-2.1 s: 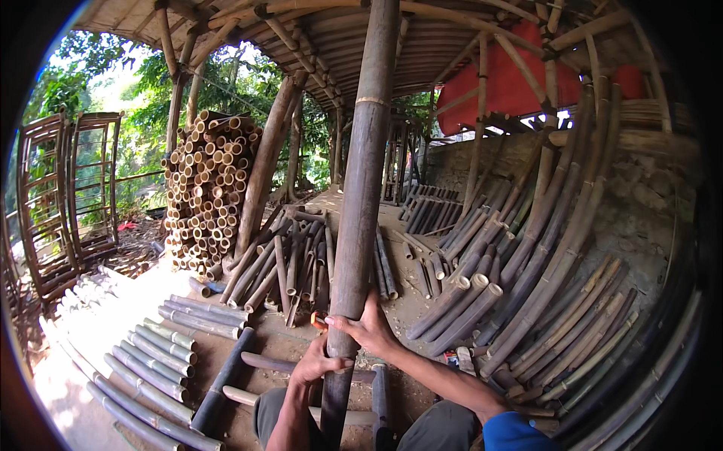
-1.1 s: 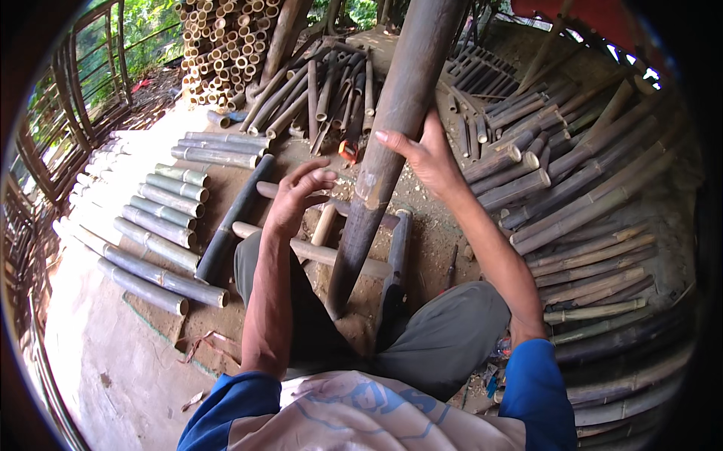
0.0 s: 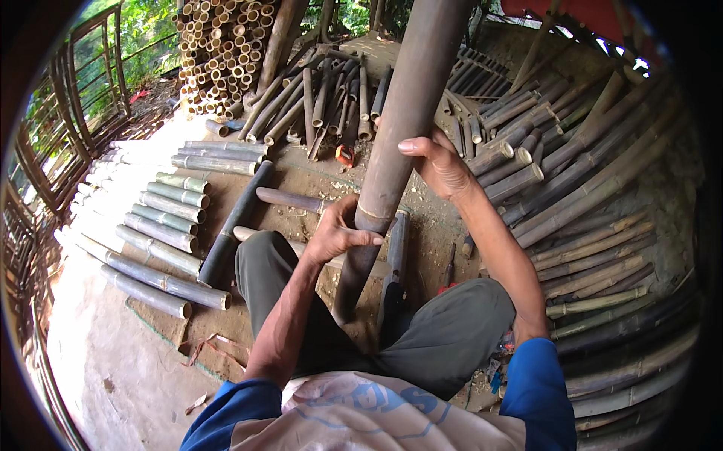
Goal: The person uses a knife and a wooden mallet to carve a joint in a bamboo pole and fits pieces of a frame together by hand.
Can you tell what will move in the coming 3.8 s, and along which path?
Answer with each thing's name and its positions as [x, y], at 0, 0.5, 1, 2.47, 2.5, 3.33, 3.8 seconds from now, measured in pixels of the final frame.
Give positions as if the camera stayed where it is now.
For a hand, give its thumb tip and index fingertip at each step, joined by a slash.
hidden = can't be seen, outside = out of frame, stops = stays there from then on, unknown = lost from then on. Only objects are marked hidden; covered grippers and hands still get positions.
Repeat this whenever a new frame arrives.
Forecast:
long dark bamboo pole: [401, 130] [421, 67] [419, 41] [419, 126] [424, 127] [450, 187] [467, 205]
left hand: [381, 243]/[377, 205] [392, 216]/[396, 196] [384, 221]/[389, 199] [449, 148]/[427, 117] [451, 137]/[428, 106] [498, 171]/[485, 147] [465, 221]/[463, 192]
right hand: [407, 144]/[390, 113] [406, 141]/[395, 115] [395, 144]/[393, 107] [522, 68]/[483, 43] [527, 77]/[486, 51] [425, 274]/[427, 268] [425, 313]/[436, 305]

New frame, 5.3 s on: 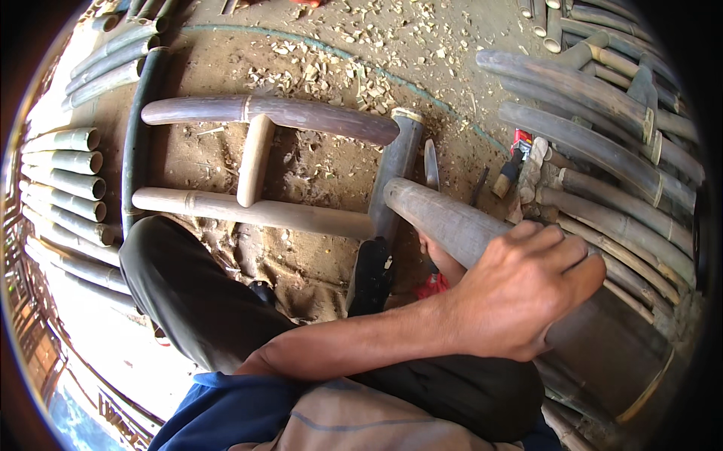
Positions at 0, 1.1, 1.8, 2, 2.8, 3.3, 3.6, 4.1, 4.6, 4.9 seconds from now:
long dark bamboo pole: [542, 293] hidden [541, 75] [512, 72] [485, 25] [461, 43] stops
long knife with dark handle: [432, 175] [446, 227] hidden hidden [486, 110] [418, 113] [357, 89] [379, 107] [358, 108] [437, 146]
frayed wooden mallet: hidden [492, 310] [492, 310] [492, 310] [492, 310] [492, 310] [461, 301] [482, 285] [448, 187] [448, 204]
left hand: [544, 320]/[586, 268] [587, 243]/[605, 163] [527, 166]/[492, 161] [495, 165]/[464, 163] [465, 144]/[451, 109] [395, 160]/[400, 149] [353, 112]/[351, 127] [363, 116]/[343, 118] [345, 117]/[338, 149] [444, 170]/[443, 172]
right hand: [421, 239]/[441, 222] [409, 236]/[432, 211] [424, 287]/[448, 269] [420, 289]/[441, 275] [473, 110]/[473, 122] [450, 249]/[458, 247] [435, 306]/[451, 310] [454, 313]/[467, 298] [430, 196]/[453, 175] [420, 229]/[453, 194]

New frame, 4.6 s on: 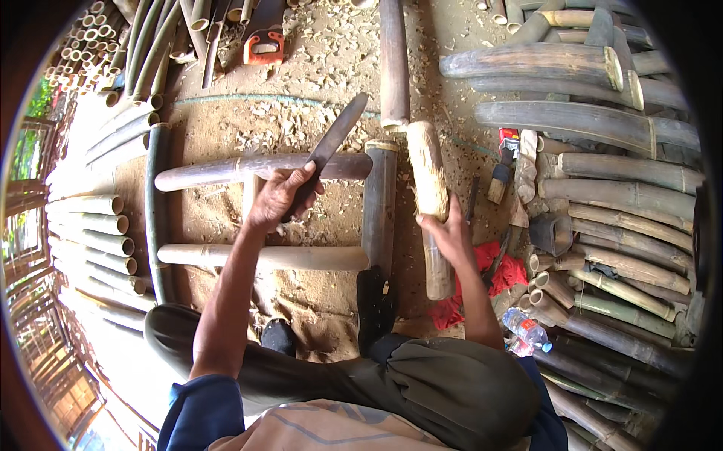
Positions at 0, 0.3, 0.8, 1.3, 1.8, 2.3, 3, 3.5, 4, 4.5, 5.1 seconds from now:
long knife with dark handle: [325, 152] [403, 169] [566, 273] [549, 254] [524, 228] [363, 159] [354, 192] [351, 193] [351, 193] [344, 192] [359, 192]
frayed wooden mallet: [433, 205] [426, 222] [426, 231] [426, 231] [426, 231] [423, 224] [463, 227] [455, 225] [454, 215] [512, 173] [424, 241]
left hand: [313, 164]/[318, 192] [412, 190]/[418, 192] [497, 265]/[492, 241] [283, 180]/[290, 181] [474, 241]/[465, 221] [348, 192]/[345, 188] [338, 194]/[311, 196] [336, 195]/[314, 196] [332, 199]/[323, 191] [327, 202]/[309, 198] [343, 190]/[338, 184]
right hand: [420, 217]/[442, 191] [406, 251]/[438, 210] [558, 274]/[571, 268] [580, 257]/[580, 253] [511, 264]/[535, 242] [410, 255]/[438, 235] [459, 257]/[460, 231] [445, 257]/[456, 220] [448, 257]/[463, 210] [485, 227]/[507, 169] [428, 273]/[433, 248]

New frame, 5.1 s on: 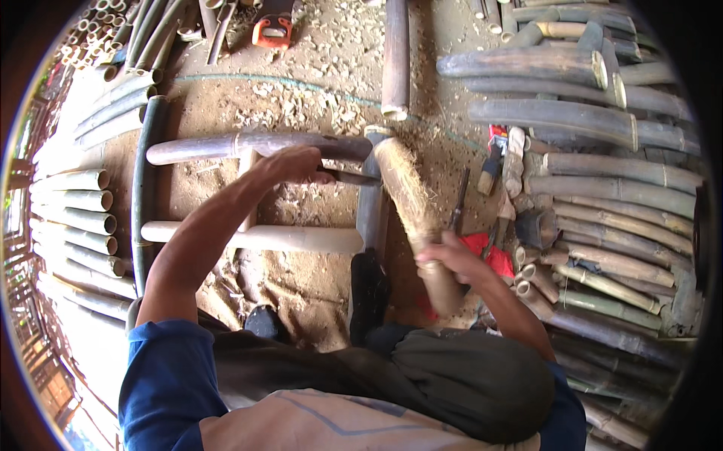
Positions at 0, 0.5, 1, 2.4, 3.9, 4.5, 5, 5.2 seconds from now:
long knife with dark handle: [348, 177] [337, 180] [334, 180] [308, 142] [331, 225] [325, 222] stops
frayed wooden mallet: [416, 220] [450, 189] [473, 171] [411, 208] [445, 204] [408, 216] [390, 292] [377, 267]
left hand: [332, 174]/[327, 170] [319, 182]/[313, 175] [316, 193]/[302, 194] [292, 168]/[284, 173] [312, 235]/[304, 222] [302, 220]/[301, 220] [298, 221]/[297, 224] [294, 216]/[294, 219]
right hand: [421, 251]/[423, 228] [457, 240]/[454, 215] [454, 250]/[460, 208] [404, 350]/[417, 341] [441, 242]/[446, 212] [440, 222]/[425, 191] [414, 256]/[407, 236] [419, 264]/[409, 233]

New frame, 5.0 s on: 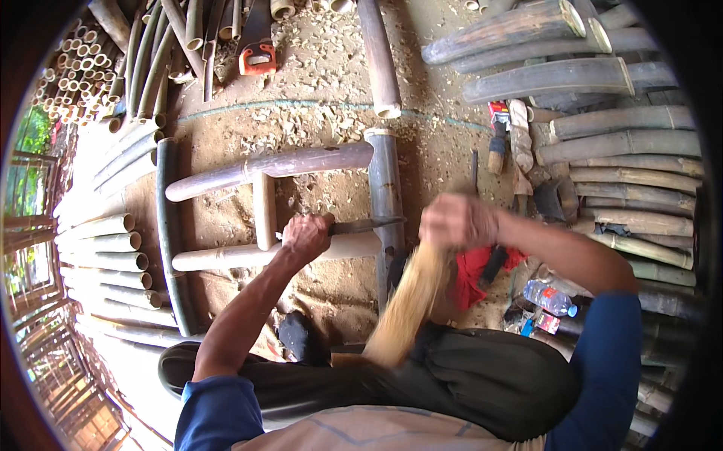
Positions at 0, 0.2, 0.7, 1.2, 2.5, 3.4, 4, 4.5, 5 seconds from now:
long knife with dark handle: [350, 227] [347, 226] [350, 225] [354, 222] [351, 219] [362, 179] stops
frayed wooden mallet: [416, 288] [401, 265] [429, 226] [436, 215] [442, 191] [462, 213] [441, 218] [468, 191] [514, 156]
left hand: [322, 230]/[321, 233] [317, 226]/[317, 229] [321, 219]/[321, 222] [328, 220]/[327, 222] [327, 225]/[327, 213] [349, 185]/[328, 187] [345, 188]/[327, 187] stops
right hand: [435, 248]/[422, 230] [442, 256]/[426, 226] [462, 228]/[448, 201] [465, 214]/[455, 192] [447, 233]/[459, 198] [455, 238]/[458, 234] [443, 249]/[451, 215] [467, 237]/[465, 217] [476, 230]/[476, 205]

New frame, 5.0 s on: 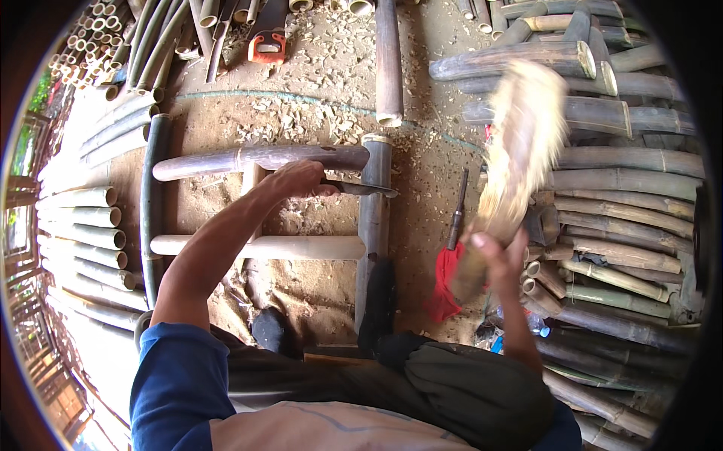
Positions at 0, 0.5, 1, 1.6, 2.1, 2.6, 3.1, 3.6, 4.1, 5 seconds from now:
long knife with dark handle: [350, 187] [348, 190] [345, 190] [353, 182] [343, 215] [342, 229] [340, 227] stops
frayed wooden mallet: [508, 180] [414, 241] [423, 231] [476, 236] [471, 274] [448, 249] [404, 286] [395, 257] [412, 232] [397, 281]
left hand: [330, 193]/[316, 191] [339, 192]/[313, 191] [335, 192]/[317, 197] [328, 186]/[321, 180] [321, 219]/[316, 206] [315, 230]/[308, 226] [305, 222]/[305, 225] [306, 224]/[305, 225] [304, 222]/[304, 223] [305, 218]/[304, 217]
right hand: [464, 246]/[466, 222] [428, 264]/[430, 252] [434, 265]/[428, 250] [466, 267]/[463, 258] [456, 306]/[462, 293] [444, 281]/[455, 258] [430, 245]/[421, 226] [438, 246]/[427, 223] [445, 227]/[435, 208] [438, 235]/[427, 219]

